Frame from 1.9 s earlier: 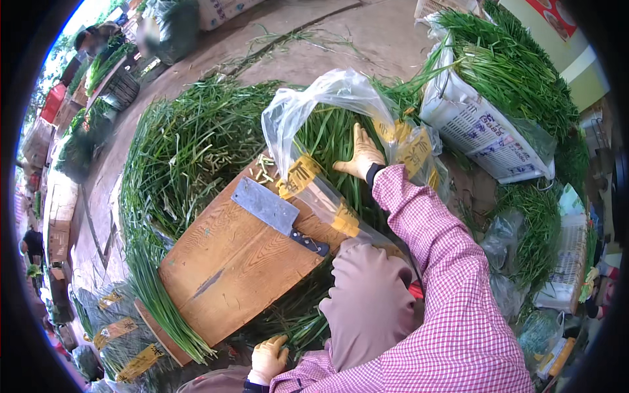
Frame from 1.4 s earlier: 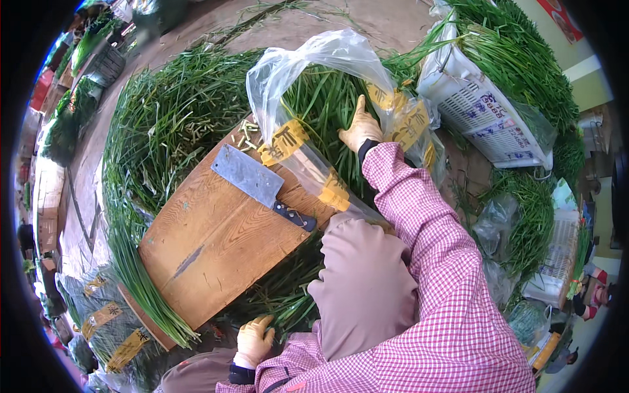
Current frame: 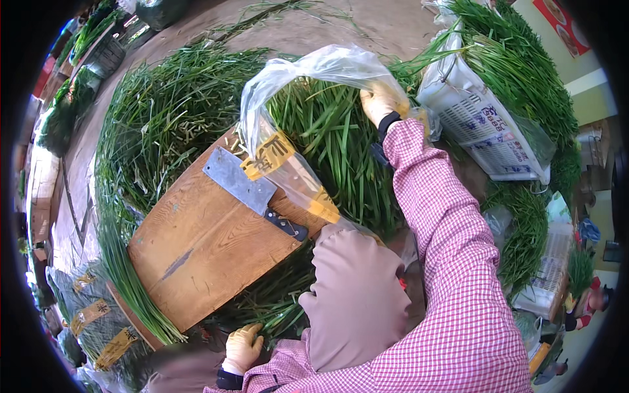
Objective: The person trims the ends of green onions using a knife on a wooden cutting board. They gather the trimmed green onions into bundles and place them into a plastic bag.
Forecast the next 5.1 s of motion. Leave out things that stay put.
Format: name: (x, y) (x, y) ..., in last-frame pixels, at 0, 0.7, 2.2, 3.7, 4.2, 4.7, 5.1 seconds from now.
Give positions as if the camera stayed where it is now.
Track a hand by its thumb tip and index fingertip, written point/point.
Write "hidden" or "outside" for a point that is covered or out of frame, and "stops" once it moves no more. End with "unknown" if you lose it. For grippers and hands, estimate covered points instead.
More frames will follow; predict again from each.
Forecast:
bunch of green onions: hidden (372, 138) (363, 134) (423, 150) (533, 144) (277, 312) (206, 368)
clear plastic bag with yellow tape: (329, 133) (330, 135) (275, 224) stops
left hand: (262, 339)/(259, 326) (262, 338)/(259, 327) (263, 334)/(261, 326) (264, 329)/(262, 318) (263, 333)/(262, 317) (313, 380)/(317, 343) (177, 341)/(204, 316)
right hand: (360, 85)/(364, 77) (364, 95)/(373, 83) (357, 140)/(369, 105) (418, 117)/(426, 84) unknown

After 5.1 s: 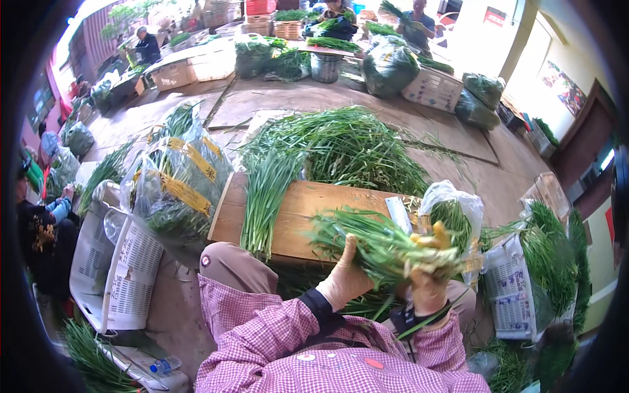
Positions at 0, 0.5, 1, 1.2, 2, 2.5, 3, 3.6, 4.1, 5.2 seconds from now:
bunch of green onions: (383, 248) (338, 228) (365, 213) (372, 207) (392, 183) (390, 175) (382, 159) (307, 181) (281, 199) (257, 192)
left hand: (346, 235)/(383, 237) (335, 232)/(348, 229) (359, 261)/(367, 241) (351, 272)/(363, 246) (311, 231)/(299, 211) (373, 227)/(371, 190) (375, 214)/(355, 171) (322, 193)/(308, 170) (310, 203)/(291, 174) (286, 169)/(306, 159)
right hand: (414, 272)/(435, 230) (420, 290)/(423, 267) (397, 190)/(378, 178) (408, 180)/(370, 168) (388, 170)/(386, 163) (385, 170)/(383, 161) (366, 160)/(364, 154) (327, 207)/(330, 159) (298, 251)/(303, 202) (313, 297)/(311, 255)

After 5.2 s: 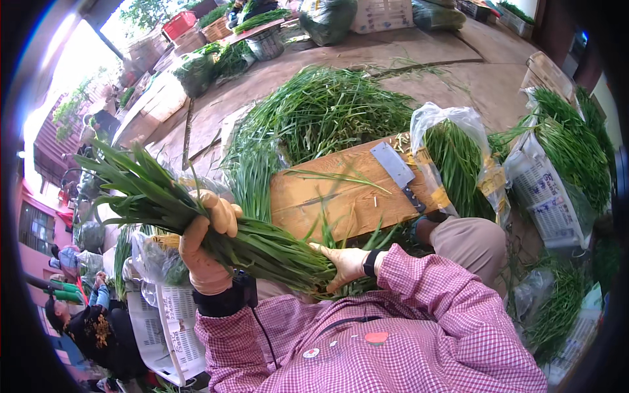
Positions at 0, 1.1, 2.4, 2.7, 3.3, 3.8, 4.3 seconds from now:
bunch of green onions: (216, 228) (206, 263) (218, 235) (223, 226) (225, 234) (217, 228) (289, 211)
left hand: (199, 219)/(212, 198) (141, 246)/(153, 248) (152, 233)/(157, 229) (152, 227)/(157, 219) (174, 225)/(183, 216) (211, 215)/(219, 208) (314, 211)/(309, 199)
right hand: (330, 285)/(314, 245) (325, 255)/(317, 224) (381, 258)/(372, 247) (335, 270)/(333, 249) (316, 236)/(318, 243) (388, 265)/(390, 250) (228, 260)/(194, 194)

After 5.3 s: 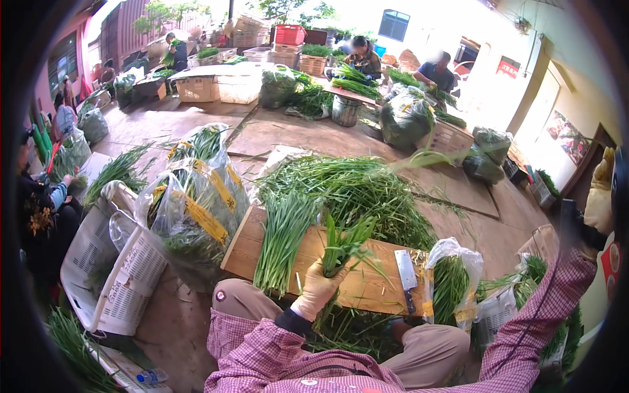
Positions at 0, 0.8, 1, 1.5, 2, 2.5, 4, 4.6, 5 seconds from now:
bunch of green onions: (339, 253) (339, 262) (340, 261) (317, 258) (293, 265) (315, 266) (333, 299) (370, 315) (338, 289)
left hand: (351, 268)/(348, 257) (350, 272)/(348, 262) (348, 271)/(346, 262) (326, 267)/(322, 259) (297, 253)/(295, 245) (299, 238)/(309, 231) (296, 259)/(305, 244) (374, 328)/(371, 300) (343, 303)/(344, 293)

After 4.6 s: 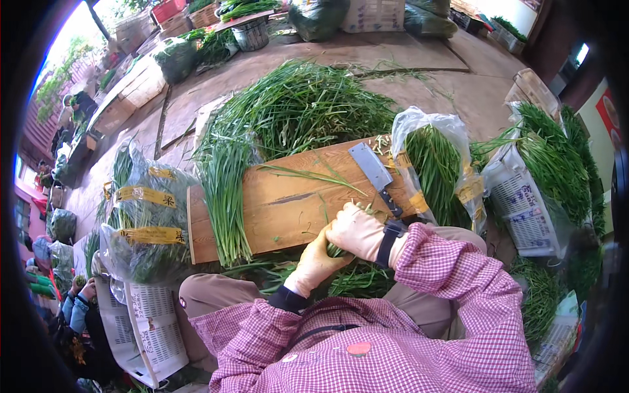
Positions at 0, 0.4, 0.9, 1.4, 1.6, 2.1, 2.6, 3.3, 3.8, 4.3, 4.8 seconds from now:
bunch of green onions: (341, 246) (295, 230) (293, 235) (302, 234) (296, 243) (304, 258) (303, 261) (305, 265) (307, 264) (321, 257) (292, 256)
cleaver with black handle: (374, 174) (374, 174) (374, 174) (374, 174) (374, 174) (377, 173) (317, 216) (305, 231) (372, 191) (347, 182) (347, 182)
loose green onion stalk: (314, 176) (314, 176) (315, 229) hidden hidden hidden hidden hidden hidden hidden hidden
left hand: (352, 260)/(337, 226) (308, 242)/(305, 230) (300, 238)/(297, 221) (311, 252)/(313, 236) (308, 244)/(305, 236) (313, 258)/(310, 255) (313, 258)/(312, 260) (314, 260)/(313, 260) (316, 262)/(315, 258) (329, 266)/(328, 254) (306, 254)/(306, 242)
right hand: (337, 239)/(340, 236) (352, 195)/(355, 186) (344, 230)/(343, 226) (316, 206)/(312, 203) (353, 191)/(358, 183) (386, 198)/(395, 186) (346, 226)/(345, 220) (331, 240)/(333, 239) (366, 195)/(371, 186) (309, 223)/(311, 222) (436, 129)/(427, 127)

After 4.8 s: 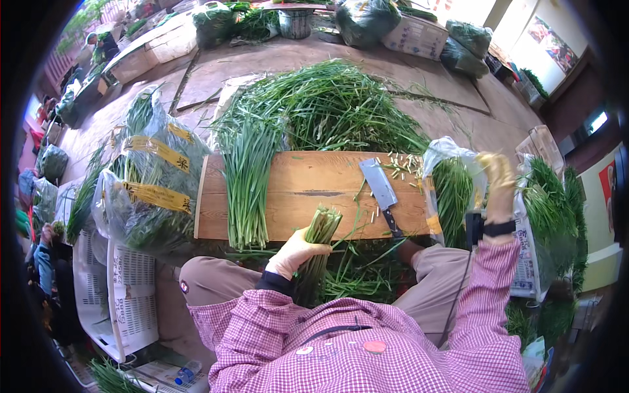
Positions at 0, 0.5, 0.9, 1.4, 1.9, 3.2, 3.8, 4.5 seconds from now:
bunch of green onions: (314, 251) (324, 262) (318, 264) (324, 261) (322, 264) (367, 259) (376, 205) (327, 169)
left hand: (332, 251)/(331, 239) (342, 267)/(345, 247) (334, 273)/(340, 254) (335, 280)/(344, 260) (330, 282)/(342, 262) (373, 280)/(378, 255) (387, 277)/(422, 261) (322, 202)/(325, 186)
right hand: (480, 164)/(472, 161) (351, 241)/(353, 236) (485, 167)/(476, 170) (369, 241)/(365, 223) (451, 176)/(439, 182) (376, 267)/(357, 291) (381, 211)/(359, 206) (315, 200)/(318, 168)

